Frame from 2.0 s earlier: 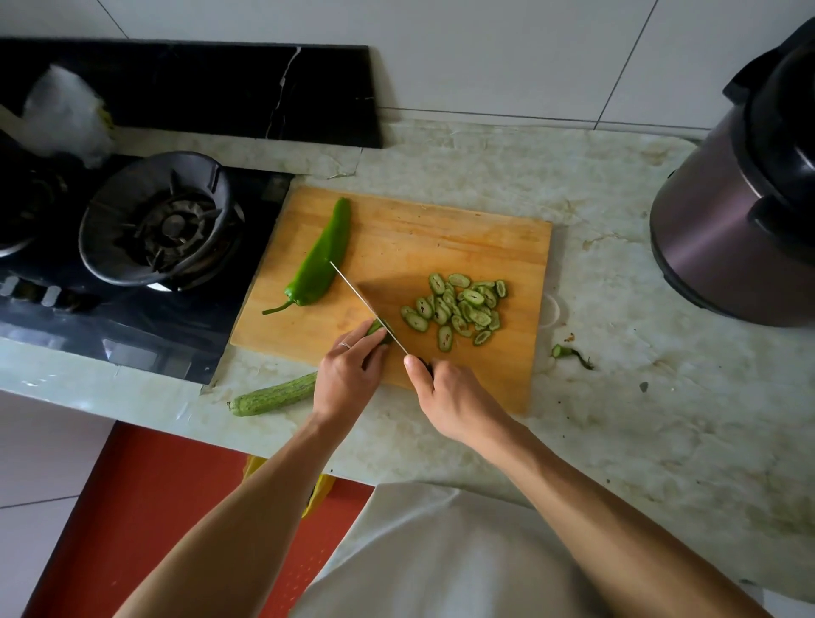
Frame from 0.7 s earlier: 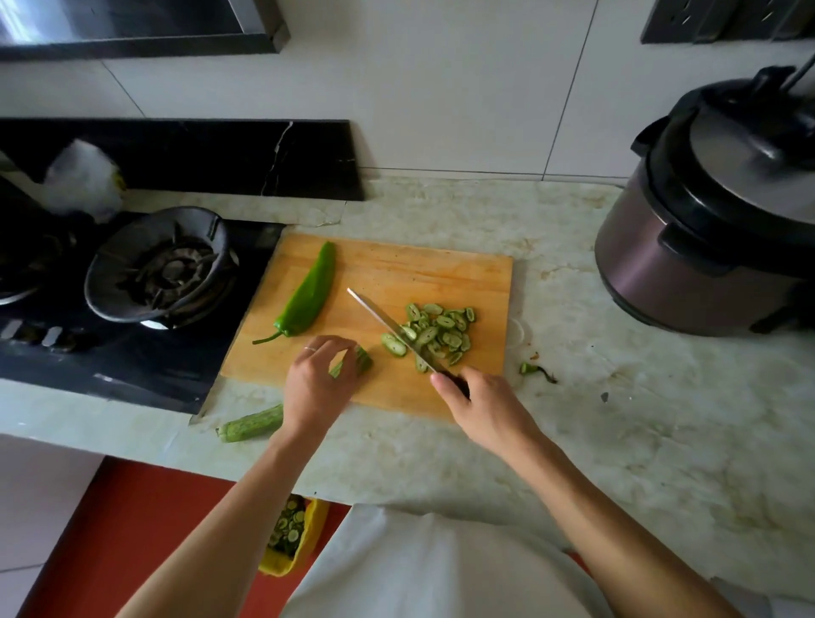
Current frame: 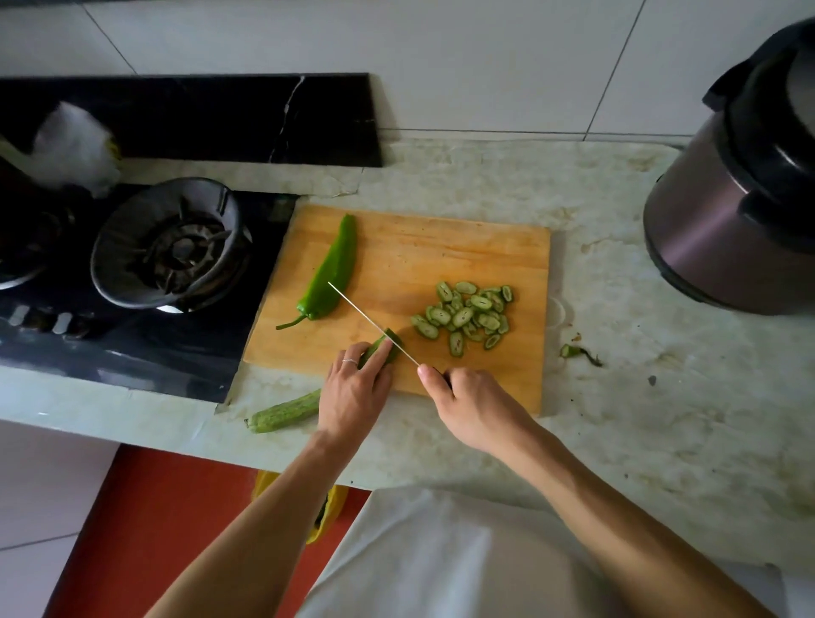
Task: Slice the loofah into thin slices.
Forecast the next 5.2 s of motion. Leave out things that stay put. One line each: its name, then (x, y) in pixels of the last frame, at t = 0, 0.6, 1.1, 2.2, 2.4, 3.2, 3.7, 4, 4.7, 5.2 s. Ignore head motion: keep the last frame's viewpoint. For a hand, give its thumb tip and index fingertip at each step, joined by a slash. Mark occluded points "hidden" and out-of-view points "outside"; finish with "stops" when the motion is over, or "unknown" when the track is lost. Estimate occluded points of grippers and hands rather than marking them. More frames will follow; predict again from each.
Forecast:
kitchen knife with black handle: (381, 330) (381, 323) (379, 322) (376, 313) (392, 325) (409, 310) (402, 323) (395, 332) (396, 324) (386, 318)
long green loofah: (315, 401) (319, 399) (321, 400) (327, 397) (327, 396) (323, 405) (324, 418) (328, 412) (338, 397) (335, 394)
right hand: (421, 363)/(451, 408) (420, 355)/(450, 398) (418, 352)/(447, 393) (408, 343)/(434, 389) (426, 356)/(457, 402) (445, 344)/(466, 392) (441, 358)/(471, 406) (437, 361)/(469, 405) (435, 352)/(467, 397) (424, 350)/(453, 392)

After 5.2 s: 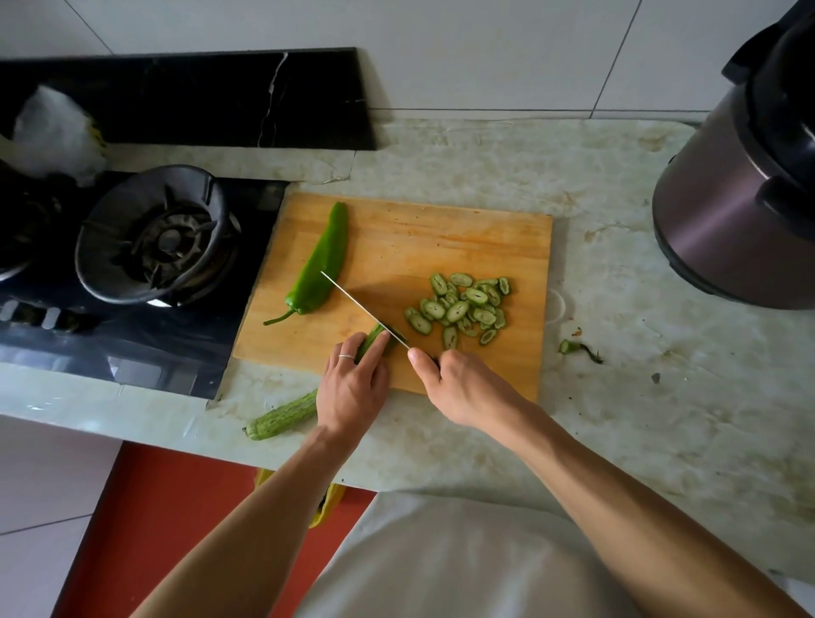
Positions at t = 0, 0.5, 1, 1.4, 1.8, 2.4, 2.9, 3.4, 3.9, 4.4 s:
kitchen knife with black handle: (373, 316) (391, 303) (435, 329) (449, 328) (419, 318) (407, 312) (396, 328) (392, 321) (379, 309) (371, 307)
long green loofah: (312, 403) (304, 413) (316, 463) (316, 463) (316, 463) (289, 399) (292, 400) (272, 384) (304, 397) (312, 392)
left hand: (378, 360)/(382, 338) (381, 363)/(383, 333) (403, 303)/(397, 313) (435, 312)/(439, 296) (380, 340)/(379, 317) (318, 318)/(315, 325) (299, 364)/(307, 369) (368, 338)/(369, 309) (373, 330)/(363, 314) (372, 335)/(366, 317)
right hand: (413, 349)/(444, 393) (426, 339)/(448, 387) (441, 360)/(477, 342) (458, 360)/(492, 352) (454, 353)/(490, 382) (438, 346)/(466, 384) (421, 343)/(438, 388) (412, 337)/(436, 384) stops

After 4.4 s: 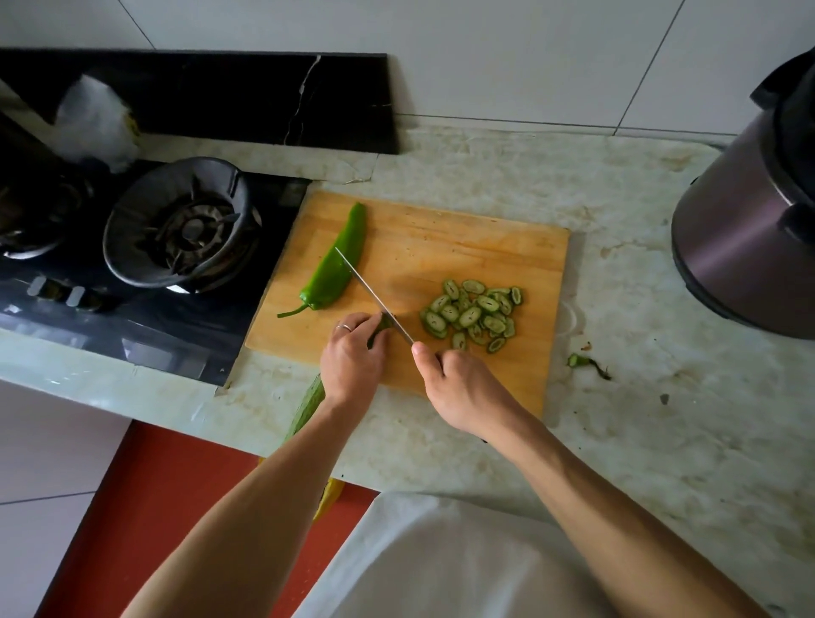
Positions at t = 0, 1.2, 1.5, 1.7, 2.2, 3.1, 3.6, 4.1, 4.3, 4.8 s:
kitchen knife with black handle: (383, 306) (369, 298) (373, 303) (385, 308) (445, 292) (647, 323) (508, 313) (442, 312) (414, 309) (376, 317)
long green loofah: (320, 385) (316, 386) (316, 386) (318, 387) (325, 384) (337, 378) (356, 340) (330, 353) (329, 337) (307, 347)
left hand: (382, 334)/(377, 316) (375, 336)/(379, 319) (373, 337)/(377, 317) (376, 337)/(376, 313) (399, 307)/(405, 291) (564, 351)/(568, 346) (369, 343)/(367, 323) (316, 297)/(306, 295) (285, 320)/(282, 326) (289, 342)/(296, 358)
right hand: (416, 341)/(438, 390) (398, 333)/(413, 377) (404, 341)/(417, 376) (418, 349)/(431, 388) (470, 323)/(476, 372) (667, 358)/(686, 409) (543, 354)/(547, 401) (471, 345)/(481, 399) (443, 342)/(453, 392) (403, 341)/(415, 387)

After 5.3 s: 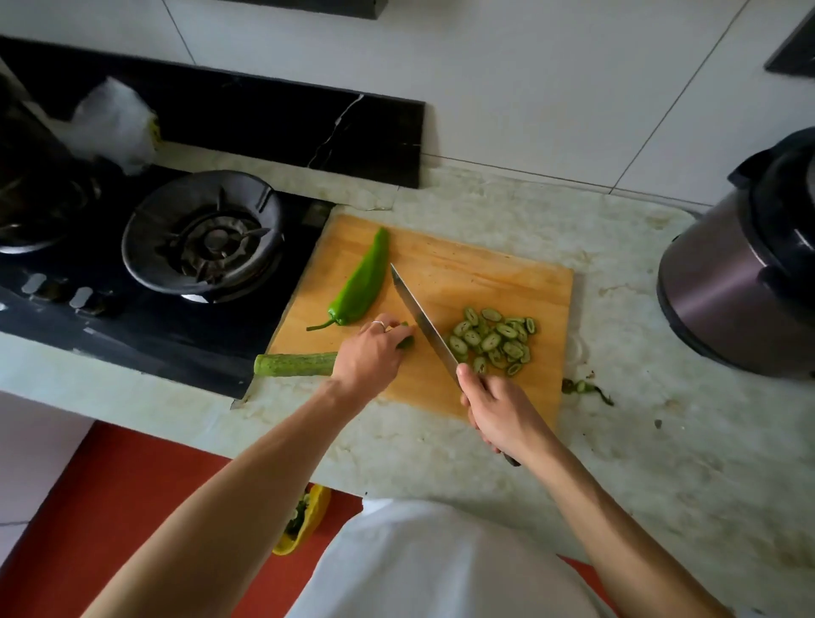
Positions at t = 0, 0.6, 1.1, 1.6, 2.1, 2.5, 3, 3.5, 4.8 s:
kitchen knife with black handle: (434, 338) (426, 339) (430, 332) (434, 339) (444, 346) (456, 334) (446, 347) (440, 342) (448, 344)
long green loofah: (327, 363) (344, 395) (350, 395) (351, 394) (351, 396) (358, 399) stops
left hand: (397, 348)/(409, 327) (418, 365)/(424, 349) (422, 361)/(427, 350) (419, 359)/(420, 347) (418, 361)/(419, 347) (426, 371)/(427, 353) (426, 368)/(433, 351) (430, 366)/(434, 352) (422, 373)/(427, 354)
right hand: (459, 362)/(465, 409) (464, 373)/(468, 409) (460, 365)/(475, 412) (462, 371)/(475, 419) (472, 383)/(491, 430) (489, 374)/(504, 420) (478, 383)/(494, 426) (471, 380)/(489, 417) (479, 383)/(502, 429)

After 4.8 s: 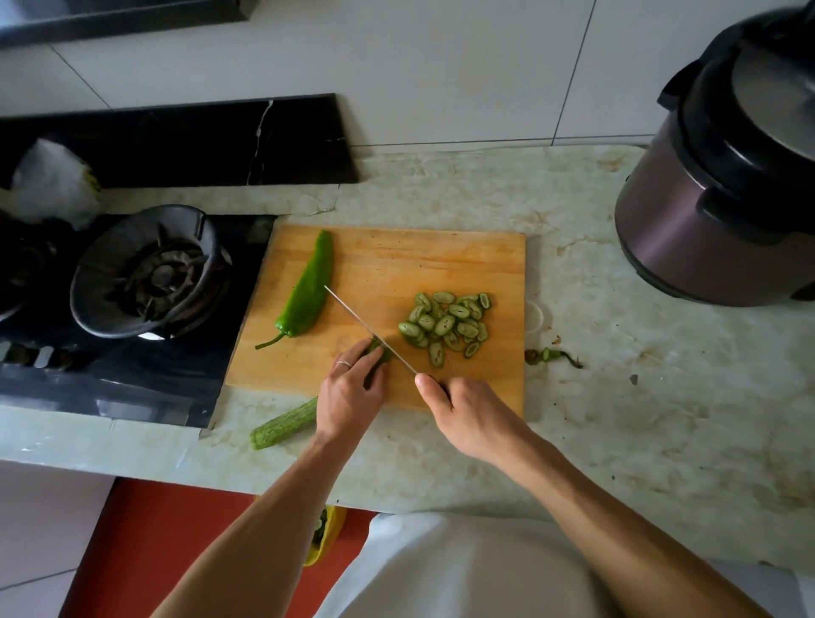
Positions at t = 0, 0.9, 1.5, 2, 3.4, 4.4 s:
right hand: (418, 373)/(448, 417) (407, 370)/(436, 409) (400, 365)/(426, 409) (423, 371)/(449, 415) (406, 369)/(429, 411) (413, 380)/(444, 425)

